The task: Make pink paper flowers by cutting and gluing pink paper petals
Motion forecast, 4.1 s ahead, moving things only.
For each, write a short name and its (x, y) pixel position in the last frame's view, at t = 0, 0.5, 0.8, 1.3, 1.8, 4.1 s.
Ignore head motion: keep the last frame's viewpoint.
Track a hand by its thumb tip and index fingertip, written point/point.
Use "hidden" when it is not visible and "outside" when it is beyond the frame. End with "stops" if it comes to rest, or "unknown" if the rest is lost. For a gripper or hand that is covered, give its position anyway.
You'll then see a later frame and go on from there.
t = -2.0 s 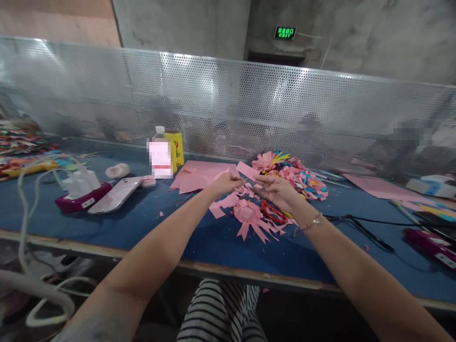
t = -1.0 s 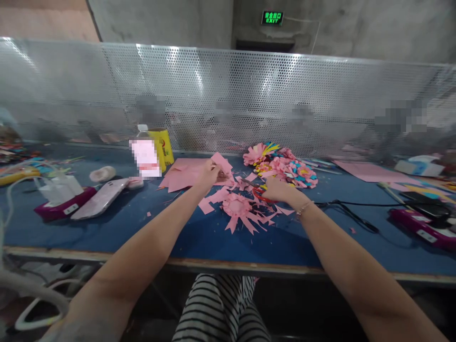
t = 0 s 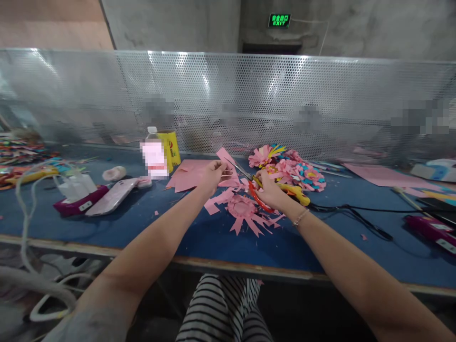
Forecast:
pink paper strip: (226, 158) (225, 157) (231, 158) (231, 158) (231, 158) (234, 164)
left hand: (227, 165)/(225, 166) (226, 164)/(225, 164) (232, 165)/(230, 167) (232, 165)/(229, 167) (234, 165)/(230, 168) (237, 167)/(233, 173)
right hand: (249, 188)/(255, 180) (248, 190)/(252, 181) (247, 191)/(250, 181) (247, 191)/(250, 181) (246, 187)/(247, 183) (245, 188)/(245, 187)

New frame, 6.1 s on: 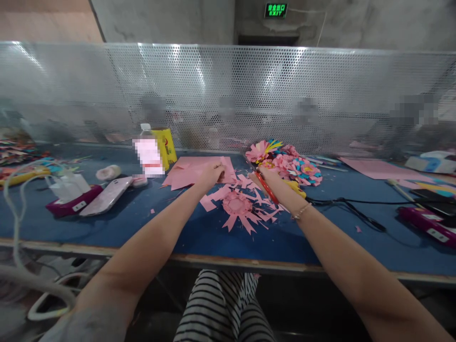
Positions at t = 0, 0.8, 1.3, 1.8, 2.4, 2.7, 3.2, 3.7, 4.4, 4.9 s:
scissors with red and yellow handles: (264, 184) (260, 199) stops
yellow hot glue gun: (294, 187) (290, 186) (288, 184) (277, 153) (266, 157) stops
left hand: (225, 169)/(223, 174) (230, 192)/(239, 190) (234, 191)/(238, 192) (227, 173)/(225, 171) (235, 175)/(232, 174) (234, 175)/(232, 174) (234, 174)/(232, 174) stops
right hand: (252, 174)/(254, 177) (288, 189)/(294, 185) (291, 189)/(290, 191) (279, 166)/(281, 162) (269, 167)/(279, 157) (268, 168)/(276, 160) stops

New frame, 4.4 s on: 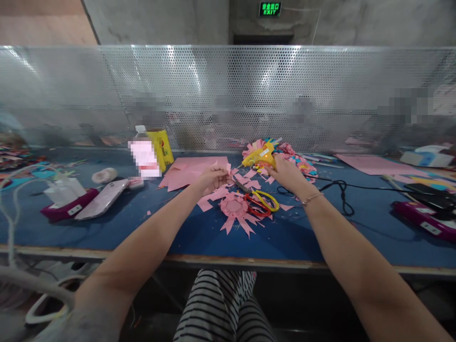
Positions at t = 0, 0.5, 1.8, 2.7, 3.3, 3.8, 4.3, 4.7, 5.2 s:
pink paper strip: (229, 169) (229, 169) (228, 168) (230, 169) (232, 168) (232, 169) (231, 168) (233, 170) (238, 179)
left hand: (228, 173)/(226, 173) (227, 172)/(226, 172) (227, 171)/(223, 171) (228, 172)/(226, 171) (230, 171)/(226, 170) (230, 171)/(226, 170) (228, 171)/(225, 167) (229, 170)/(224, 168) (234, 186)/(240, 182)
right hand: (266, 166)/(270, 160) (266, 167)/(271, 159) (263, 166)/(276, 152) (262, 166)/(273, 153) (262, 165)/(273, 153) (263, 165)/(275, 151) stops

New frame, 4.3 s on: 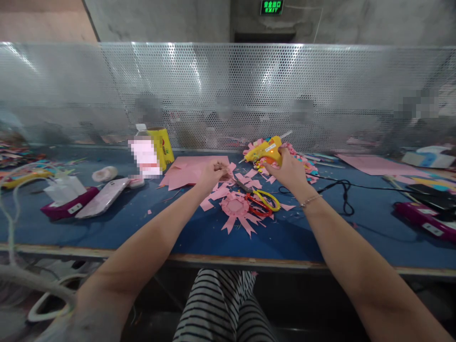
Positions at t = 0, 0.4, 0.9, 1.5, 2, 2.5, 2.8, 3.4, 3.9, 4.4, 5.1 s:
pink paper strip: (232, 167) (234, 169) (239, 178) (243, 180) (245, 181) (235, 177) (236, 177) (238, 170) (249, 173) stops
yellow hot glue gun: (266, 151) (266, 152) (268, 149) (273, 144) (275, 142) (275, 144) (275, 144) (278, 136) (262, 145) stops
left hand: (229, 171)/(226, 166) (230, 169)/(225, 167) (234, 185)/(241, 181) (244, 192)/(246, 192) (244, 186)/(246, 182) (234, 175)/(237, 172) (234, 175)/(235, 174) (236, 170)/(235, 173) (247, 172)/(244, 178) stops
right hand: (264, 165)/(276, 151) (264, 165)/(276, 151) (265, 162)/(277, 150) (270, 156)/(283, 148) (270, 156)/(284, 147) (269, 157)/(282, 149) (269, 158)/(280, 150) (264, 163)/(276, 146) (254, 173)/(263, 155) (256, 171)/(262, 150) unknown

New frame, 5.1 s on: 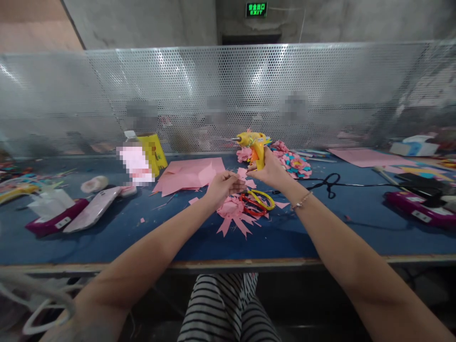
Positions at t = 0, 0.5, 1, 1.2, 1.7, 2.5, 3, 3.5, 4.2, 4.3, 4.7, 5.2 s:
yellow hot glue gun: (254, 142) (254, 142) (252, 143) (256, 140) (254, 142) (253, 140) (252, 140) (250, 142) (255, 139) (257, 138) (261, 134) (262, 134)

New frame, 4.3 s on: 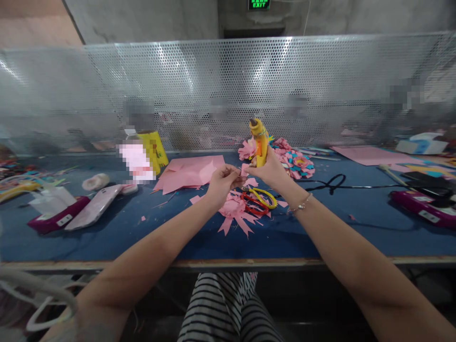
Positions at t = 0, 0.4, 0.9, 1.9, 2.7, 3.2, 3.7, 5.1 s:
pink paper strip: (245, 169) (246, 167) (245, 166) (246, 167) (245, 170) (244, 171) (246, 170) (224, 165)
yellow hot glue gun: (260, 135) (263, 131) (265, 131) (266, 131) (260, 134) (263, 131) (265, 132) (254, 150)
left hand: (242, 171)/(238, 173) (246, 173)/(242, 174) (244, 172)/(241, 174) (246, 176)/(242, 174) (246, 177)/(242, 176) (245, 174)/(241, 176) (245, 173)/(243, 175) (224, 166)/(221, 168)
right hand: (247, 168)/(255, 152) (245, 166)/(256, 150) (245, 166)/(254, 149) (245, 166)/(255, 149) (245, 170)/(251, 154) (242, 166)/(252, 149) (243, 165)/(252, 147) (257, 165)/(263, 156)

